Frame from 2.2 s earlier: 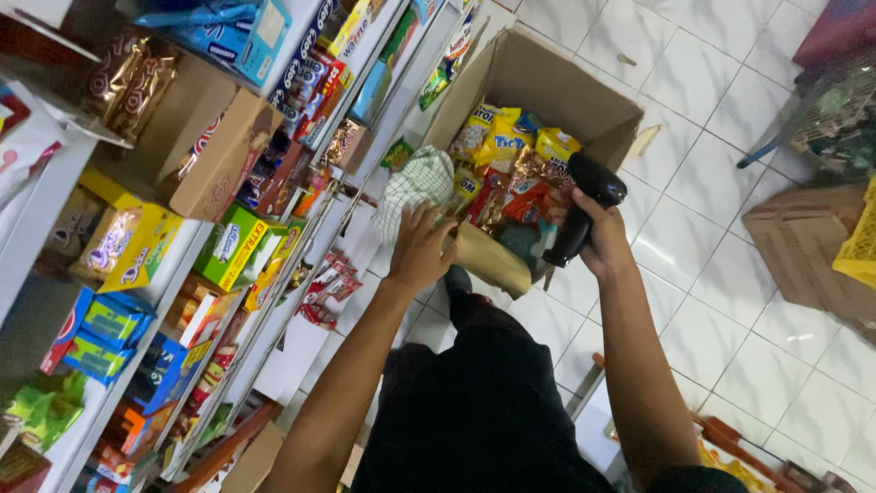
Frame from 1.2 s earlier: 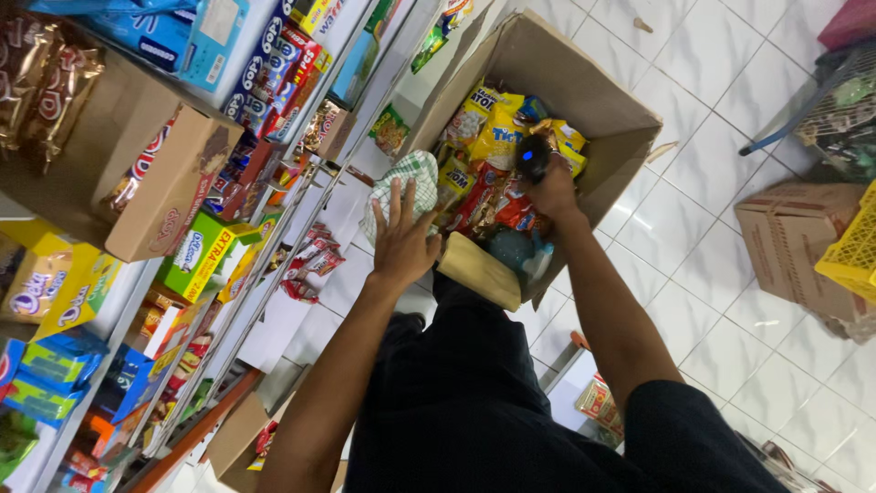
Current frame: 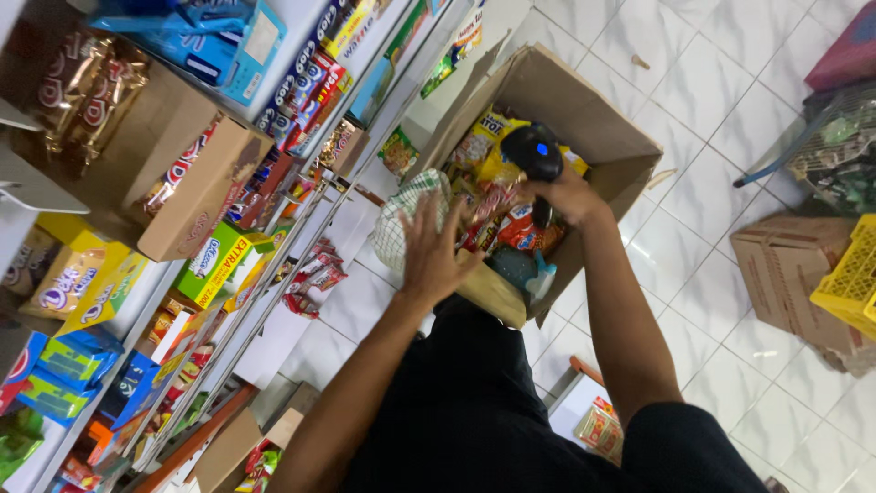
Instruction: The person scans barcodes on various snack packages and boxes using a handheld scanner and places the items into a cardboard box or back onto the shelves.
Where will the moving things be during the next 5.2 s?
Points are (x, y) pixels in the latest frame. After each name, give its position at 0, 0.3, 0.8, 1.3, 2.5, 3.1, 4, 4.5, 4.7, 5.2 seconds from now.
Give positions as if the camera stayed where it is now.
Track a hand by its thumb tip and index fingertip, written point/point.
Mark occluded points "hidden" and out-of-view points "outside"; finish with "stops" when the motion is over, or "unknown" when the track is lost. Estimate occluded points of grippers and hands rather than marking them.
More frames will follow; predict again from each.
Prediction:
black handheld barcode scanner: (534, 157) (521, 177) (451, 222) (407, 239) (267, 140) (302, 143) (465, 214) (518, 216) (514, 214) (479, 224)
small cardboard display box of TOP bars: (144, 137) (144, 137) (144, 137) (144, 137) (144, 137) (145, 151) (301, 252) (365, 242) (401, 230) (411, 223)
gold TOP chocolate bar: (490, 207) (472, 230) (390, 328) (312, 350) (223, 258) (260, 253) (426, 301) (473, 292) (467, 297) (437, 311)
left hand: (483, 254)/(460, 195) (484, 245)/(475, 210) (411, 299)/(424, 275) (358, 324)/(370, 315) (203, 280)/(105, 289) (173, 247)/(182, 253) (327, 350)/(301, 305) (357, 327)/(340, 283) (380, 300)/(369, 258) (382, 277)/(363, 244)
right hand: (521, 189)/(524, 163) (503, 198)/(505, 177) (428, 257)/(431, 233) (380, 270)/(380, 254) (243, 190)/(230, 132) (282, 191)/(275, 142) (448, 253)/(442, 212) (494, 239)/(489, 220) (492, 242)/(492, 213) (455, 256)/(459, 224)

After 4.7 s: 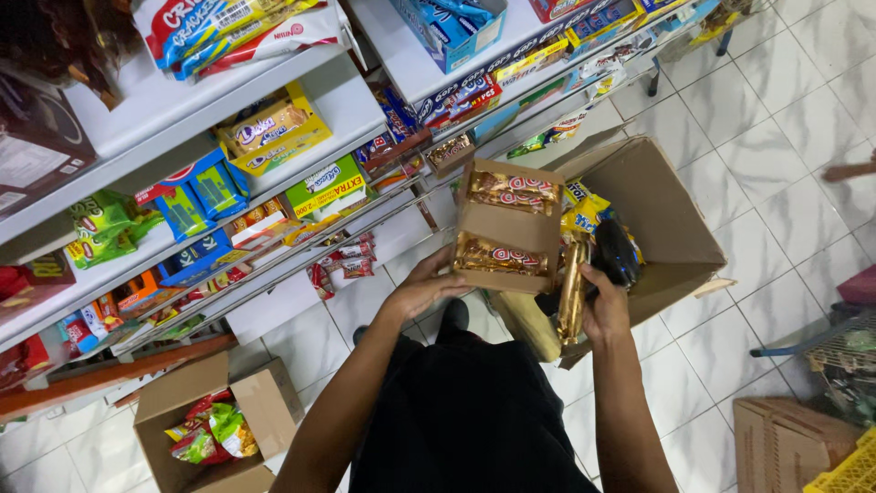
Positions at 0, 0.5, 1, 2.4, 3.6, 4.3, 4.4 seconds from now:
black handheld barcode scanner: (612, 255) (585, 248) (554, 238) (284, 313) (397, 345) (453, 340) (458, 337)
gold TOP chocolate bar: (572, 290) (551, 287) (525, 284) (248, 360) (364, 373) (436, 257) (445, 253)
left hand: (464, 277)/(461, 243) (472, 260)/(458, 231) (461, 252)/(447, 231) (244, 373)/(241, 371) (358, 353)/(361, 347) (401, 263)/(409, 263) (409, 263)/(414, 262)
right hand: (584, 269)/(589, 248) (553, 265)/(563, 243) (524, 262)/(535, 237) (274, 351)/(273, 325) (366, 363)/(384, 342) (422, 366)/(432, 356) (428, 364)/(440, 352)

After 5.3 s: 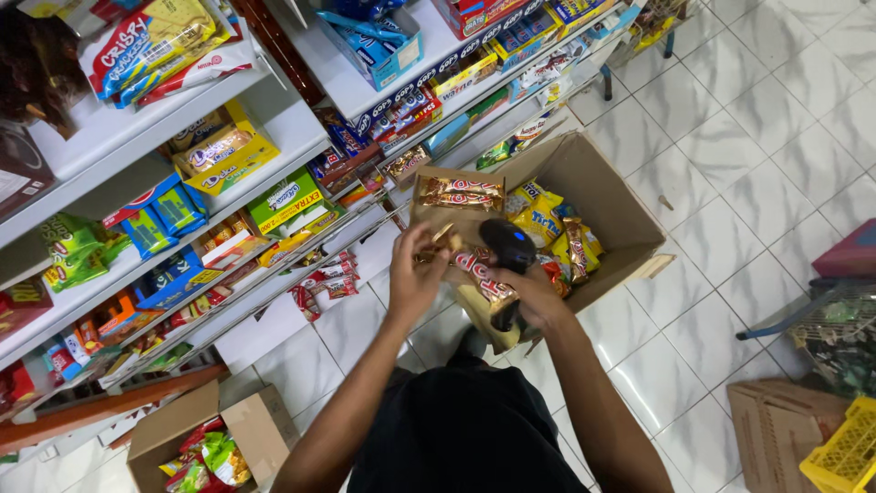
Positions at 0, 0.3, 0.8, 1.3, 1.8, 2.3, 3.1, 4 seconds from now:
black handheld barcode scanner: (508, 252) (528, 237) (512, 207) (508, 204) (524, 221) (535, 227) (572, 228) (386, 281)
gold TOP chocolate bar: (472, 267) (467, 238) (461, 214) (462, 209) (462, 211) (465, 214) (461, 205) (461, 205)
gold TOP chocolate bar: (576, 249) (576, 249) (576, 249) (576, 249) (576, 249) (576, 249) hidden (379, 315)
left hand: (443, 254)/(428, 230) (434, 221)/(432, 212) (434, 216)/(426, 201) (436, 224)/(434, 204) (422, 233)/(415, 215) (426, 229)/(406, 207) (560, 289)/(559, 273) (357, 305)/(351, 287)
right hand: (490, 275)/(494, 259) (523, 234)/(513, 233) (495, 225)/(506, 213) (495, 225)/(505, 210) (503, 237)/(510, 228) (514, 239)/(518, 232) (555, 247)/(587, 231) (381, 321)/(373, 287)

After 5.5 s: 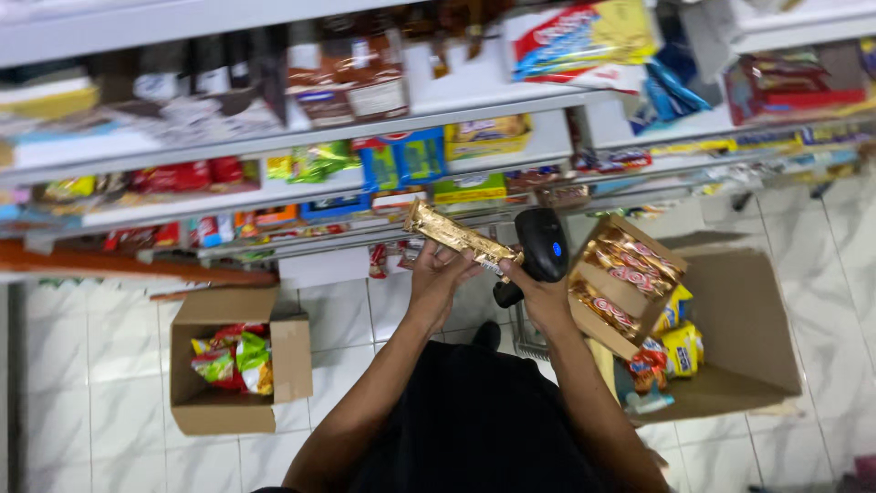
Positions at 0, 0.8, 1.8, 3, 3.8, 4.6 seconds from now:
black handheld barcode scanner: (539, 249) (678, 305) (720, 373) (697, 342) (697, 323) (765, 385)
gold TOP chocolate bar: (627, 271) (627, 271) (627, 271) (627, 271) (632, 284) (647, 284)
gold TOP chocolate bar: (463, 238) (596, 257) (645, 288) (644, 319) (621, 303) (643, 301)
left hand: (469, 255)/(459, 229) (613, 274)/(613, 270) (657, 298)/(645, 283) (615, 332)/(623, 296) (582, 308)/(566, 284) (671, 348)/(676, 337)
right hand: (505, 266)/(516, 250) (630, 305)/(649, 296) (691, 367)/(688, 364) (663, 343)/(675, 332) (669, 331)/(685, 321) (752, 377)/(746, 371)

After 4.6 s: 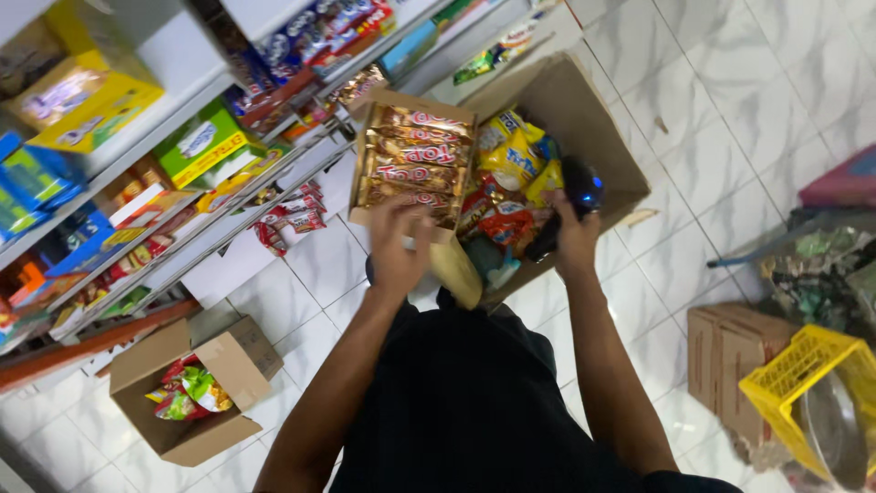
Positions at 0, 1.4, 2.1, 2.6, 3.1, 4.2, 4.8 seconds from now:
black handheld barcode scanner: (575, 194) (596, 187) (395, 214) (369, 227) (426, 198) (351, 149) (353, 139)
gold TOP chocolate bar: hidden (567, 194) (347, 248) (337, 286) (304, 220) (193, 196) (213, 187)
left hand: (427, 221)/(423, 207) (557, 184)/(557, 180) (362, 261)/(329, 226) (334, 270)/(327, 245) (316, 217)/(317, 210) (242, 224)/(172, 139) (262, 207)/(195, 139)
right hand: (557, 194)/(556, 189) (586, 182)/(576, 183) (375, 251)/(370, 227) (346, 265)/(347, 242) (390, 226)/(401, 203) (301, 208)/(321, 150) (308, 191)/(325, 142)

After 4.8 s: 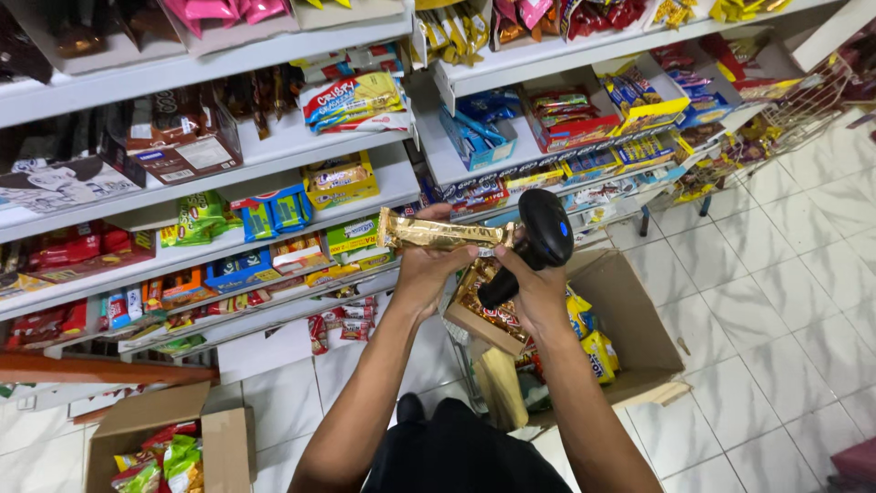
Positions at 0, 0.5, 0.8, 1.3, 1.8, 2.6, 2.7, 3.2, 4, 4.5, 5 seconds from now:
black handheld barcode scanner: (541, 233) (506, 291) (511, 303) (562, 313) (573, 326) (525, 342) (531, 340) (554, 325) (640, 362) (663, 365) (650, 360)
small cardboard display box of TOP bars: (493, 301) (493, 301) (493, 301) (493, 301) (493, 301) (463, 302) (470, 302) (492, 291) (477, 287) stops
gold TOP chocolate bar: (514, 279) (514, 279) (514, 279) (514, 279) (514, 279) (473, 287) (479, 287) (500, 279) (484, 278) stops
gold TOP chocolate bar: (446, 234) (439, 225) (446, 234) (463, 257) (501, 292) (445, 318) (452, 318) (478, 305) (466, 303) stops
orange-red snack bag: hidden (563, 370) (563, 370) (563, 370) (563, 370) (563, 370) (563, 370) (563, 370) (567, 363) (617, 305) (611, 334)
left hand: (474, 252)/(450, 208) (462, 232)/(447, 204) (470, 239)/(456, 212) (479, 266)/(472, 249) (492, 303)/(502, 278) (428, 309)/(428, 300) (434, 307)/(434, 297) (467, 281)/(465, 280) (564, 365)/(559, 351) (597, 307)/(584, 300) (551, 351)/(540, 351)
right hand: (500, 253)/(521, 231) (482, 306)/(484, 311) (486, 321)/(488, 322) (543, 315)/(544, 311) (550, 326)/(551, 327) (511, 356)/(523, 334) (513, 354)/(522, 337) (534, 335)/(544, 325) (626, 360)/(623, 358) (648, 359)/(642, 359) (635, 359)/(628, 359)

